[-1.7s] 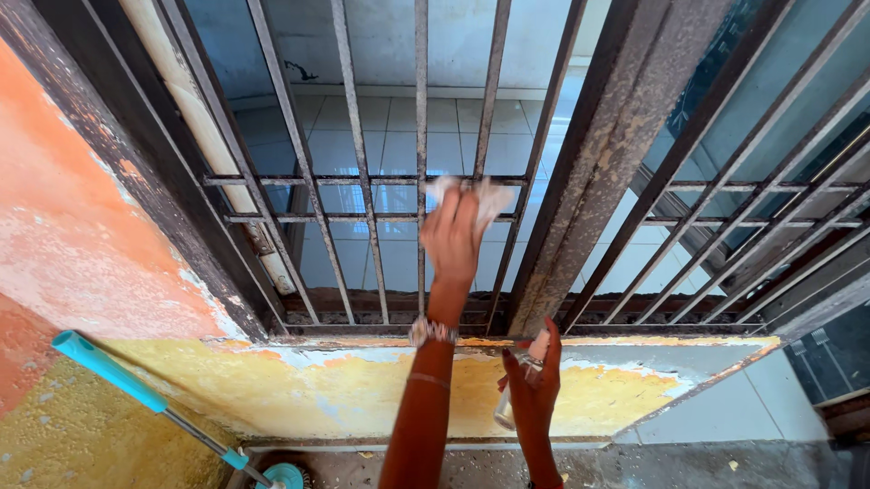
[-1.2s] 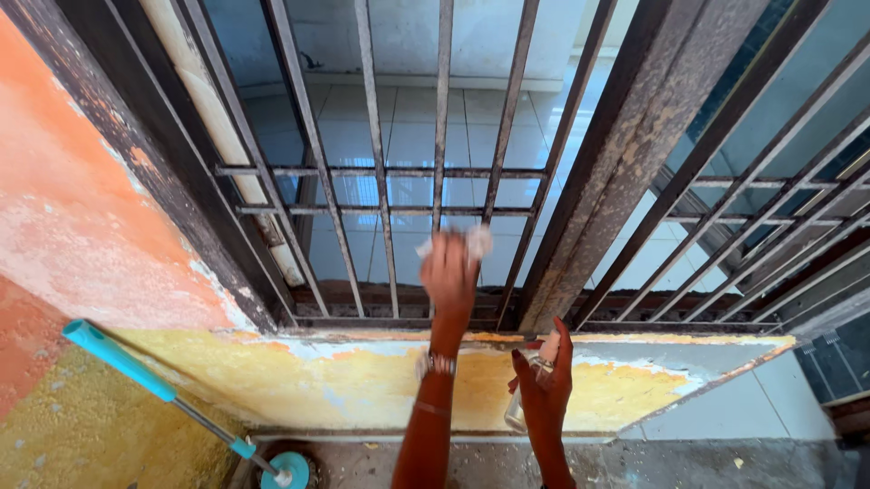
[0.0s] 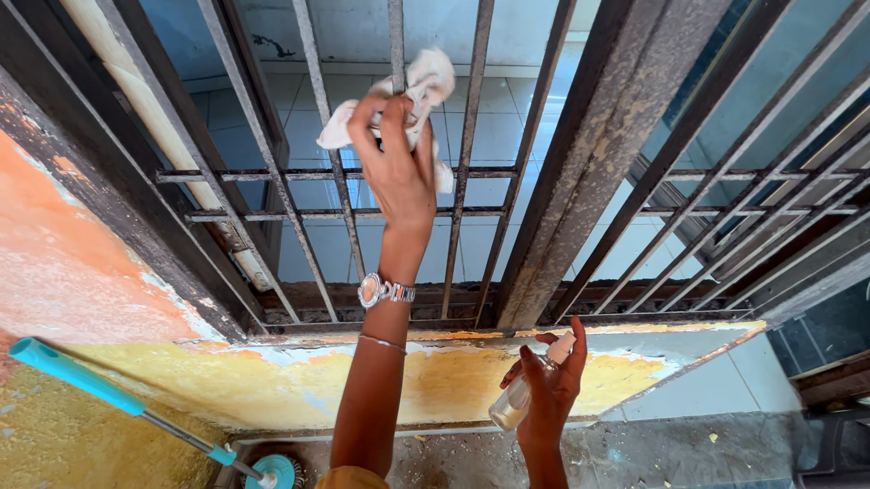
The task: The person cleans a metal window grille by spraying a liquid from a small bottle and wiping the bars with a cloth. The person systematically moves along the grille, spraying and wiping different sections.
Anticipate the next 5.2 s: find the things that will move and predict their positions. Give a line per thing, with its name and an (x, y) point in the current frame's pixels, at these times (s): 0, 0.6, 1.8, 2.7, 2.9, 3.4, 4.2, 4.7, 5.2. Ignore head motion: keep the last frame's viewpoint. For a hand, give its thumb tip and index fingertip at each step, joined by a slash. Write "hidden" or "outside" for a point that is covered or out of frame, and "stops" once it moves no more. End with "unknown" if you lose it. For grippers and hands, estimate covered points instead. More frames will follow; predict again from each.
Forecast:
white cloth: (401, 109) (409, 160) (375, 152) (392, 155) (391, 163) (392, 230) (449, 165) (479, 209) (504, 175)
small clear spray bottle: (527, 386) (522, 396) (524, 363) (545, 394) (524, 397) (542, 404) (572, 377) (563, 376) (565, 369)
left hand: (424, 127)/(405, 110) (412, 170)/(381, 140) (421, 180)/(380, 154) (414, 142)/(386, 166) (407, 164)/(383, 172) (409, 250)/(401, 252) (466, 179)/(447, 186) (506, 219)/(475, 224) (526, 178)/(506, 186)
right hand: (526, 353)/(573, 319) (513, 362)/(553, 325) (520, 345)/(536, 293) (563, 352)/(527, 326) (539, 347)/(501, 321) (557, 355)/(515, 326) (587, 331)/(550, 304) (574, 325)/(534, 295) (574, 327)/(538, 293)

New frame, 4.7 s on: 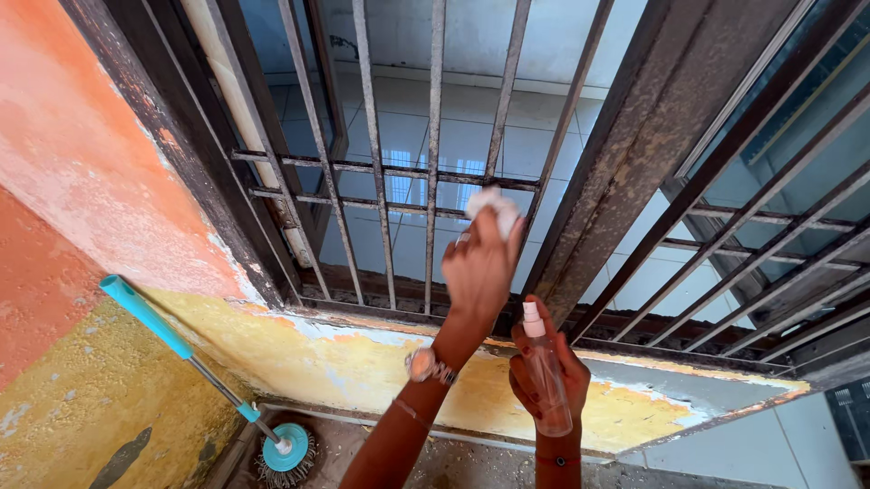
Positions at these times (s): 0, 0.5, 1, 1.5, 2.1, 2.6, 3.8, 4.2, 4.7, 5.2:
white cloth: (493, 209) (522, 181) (519, 176) (532, 183) (503, 188) (484, 235) (473, 204) (494, 247) (428, 272) (505, 150)
small clear spray bottle: (545, 374) (552, 371) (543, 357) (532, 330) (525, 341) (521, 341) (427, 310) (458, 281) (476, 268) (409, 284)
left hand: (517, 221)/(489, 222) (543, 187)/(523, 192) (533, 204)/(520, 194) (512, 224)/(521, 200) (472, 199)/(484, 169) (471, 259)/(478, 242) (369, 260)/(396, 248) (443, 242)/(394, 202) (493, 271)/(480, 238) (375, 244)/(372, 212)
right hand: (565, 329)/(532, 295) (567, 333)/(540, 297) (562, 324)/(539, 291) (537, 311)/(548, 274) (527, 319)/(534, 282) (525, 326)/(533, 284) (456, 207)/(469, 207) (503, 267)/(507, 257) (492, 277)/(470, 270) (491, 170)/(510, 153)

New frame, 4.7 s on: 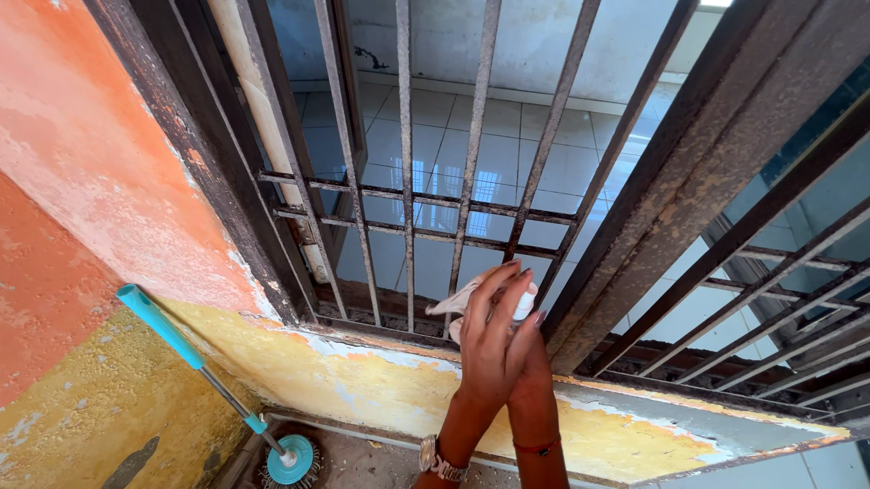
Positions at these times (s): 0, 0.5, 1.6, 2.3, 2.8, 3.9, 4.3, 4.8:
white cloth: (459, 303) (553, 187) (462, 276) (405, 229) (461, 191) (577, 218) (568, 225) (559, 228)
small clear spray bottle: (518, 310) (444, 320) (427, 342) (362, 330) (393, 338) (461, 378) (472, 387) (463, 375)
left hand: (535, 314)/(524, 279) (412, 277)/(408, 242) (447, 326)/(428, 299) (383, 314)/(362, 289) (415, 324)/(397, 298) (486, 368)/(470, 336) (497, 378)/(485, 347) (487, 366)/(472, 337)
right hand: (526, 312)/(503, 302) (537, 206)/(557, 190) (440, 287)/(448, 284) (401, 234)/(397, 241) (477, 207)/(472, 187) (571, 222)/(597, 224) (567, 225)/(576, 230) (540, 226)/(566, 233)

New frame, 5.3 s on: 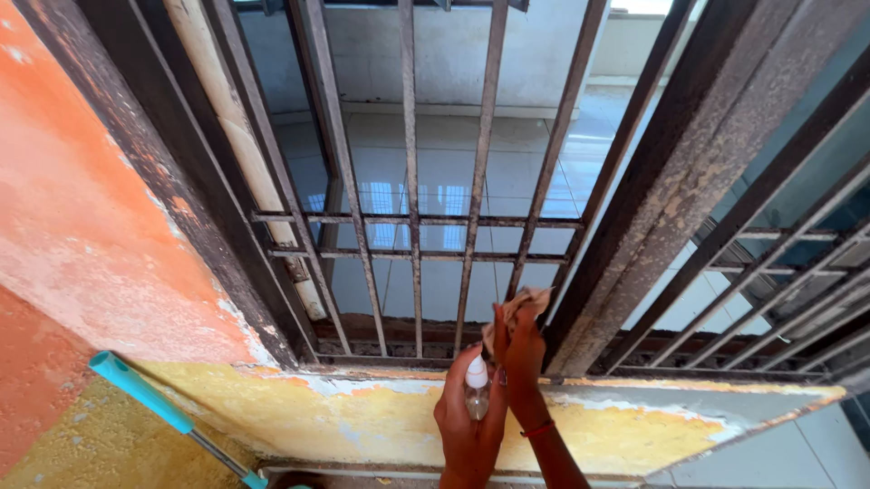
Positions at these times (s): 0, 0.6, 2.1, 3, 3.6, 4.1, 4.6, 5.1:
white cloth: (518, 311) (476, 227) (428, 304) (456, 276) (480, 248) (481, 238) (482, 226) (518, 257)
small clear spray bottle: (477, 388) (444, 386) (404, 394) (422, 403) (403, 451) (378, 464) (424, 427) (452, 416)
left hand: (497, 376)/(478, 347) (466, 368)/(443, 344) (422, 375)/(400, 353) (442, 383)/(418, 358) (421, 426)/(392, 394) (400, 444)/(363, 415) (447, 408)/(422, 378) (471, 401)/(451, 370)
right hand: (496, 310)/(516, 309) (464, 226)/(491, 214) (427, 292)/(446, 287) (456, 266)/(479, 256) (485, 253)/(491, 248) (439, 321)/(454, 311) (486, 218)/(524, 207) (537, 257)/(558, 252)

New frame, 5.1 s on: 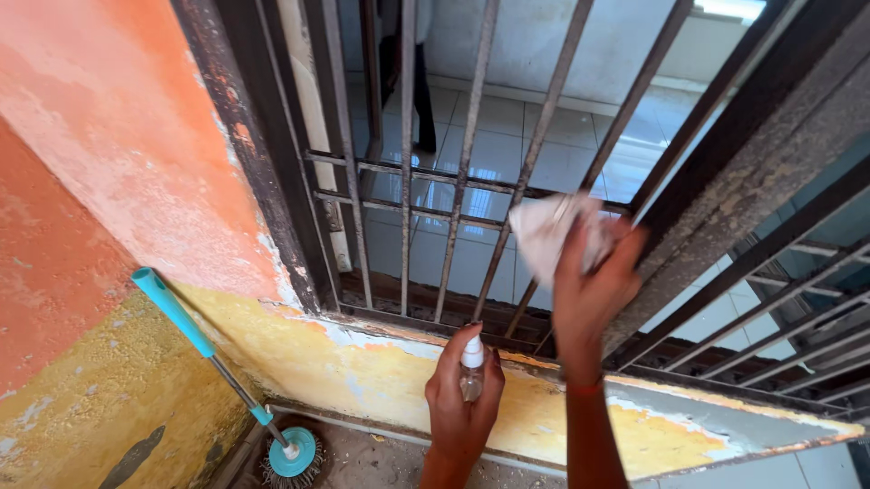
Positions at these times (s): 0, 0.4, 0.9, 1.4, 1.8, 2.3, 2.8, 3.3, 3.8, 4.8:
white cloth: (557, 234) (542, 224) (588, 240) (764, 167) (602, 326) (856, 177) (669, 323) (830, 245) (735, 303) (776, 284)
small clear spray bottle: (472, 369) (491, 370) (538, 374) (584, 390) (577, 397) (598, 427) (570, 386) (610, 371) (621, 364) (626, 359)
left hand: (492, 359)/(478, 328) (512, 359)/(493, 328) (557, 360)/(550, 325) (605, 381)/(602, 345) (597, 390)/(588, 357) (618, 419)/(615, 385) (590, 376)/(579, 342) (630, 368)/(627, 334) (648, 361)/(641, 327) (652, 360)/(644, 325)
right hand: (577, 236)/(597, 235) (559, 237)/(591, 214) (590, 266)/(592, 226) (705, 195)/(779, 157) (589, 351)/(589, 319) (822, 208)/(842, 176) (659, 330)/(658, 319) (809, 248)/(839, 233) (759, 305)/(781, 293) (779, 289)/(788, 286)

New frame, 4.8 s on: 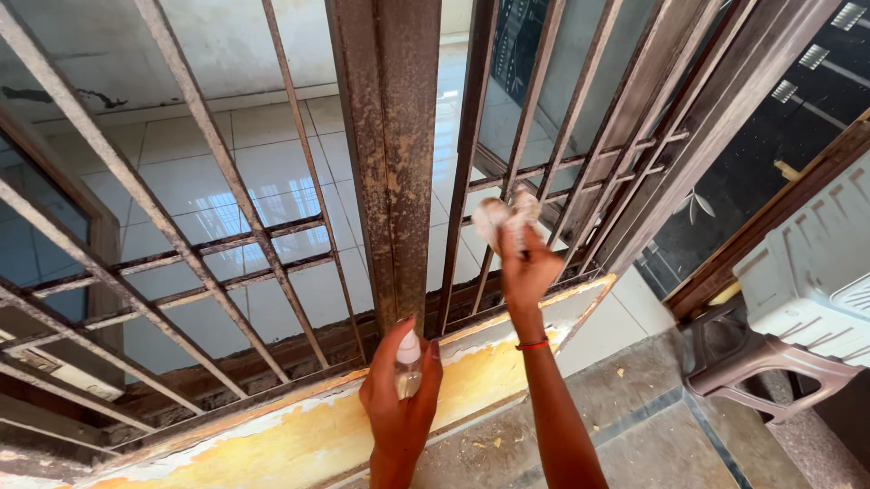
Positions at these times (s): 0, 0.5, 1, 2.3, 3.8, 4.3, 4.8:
white cloth: (507, 220) (559, 180) (553, 232) (520, 227) (416, 169) (394, 334) (346, 259)
small clear spray bottle: (408, 365) (400, 391) (425, 406) (414, 415) (368, 429) (306, 440) (237, 471)
left hand: (432, 351)/(409, 324) (424, 374)/(400, 346) (449, 392)/(430, 361) (436, 398)/(414, 370) (386, 405)/(359, 383) (329, 412)/(298, 392) (262, 437)/(225, 422)
right hand: (509, 224)/(516, 217) (545, 188)/(553, 175) (556, 231)/(553, 241) (497, 236)/(503, 224) (420, 236)/(419, 222) (409, 349)/(405, 340) (336, 275)/(341, 262)

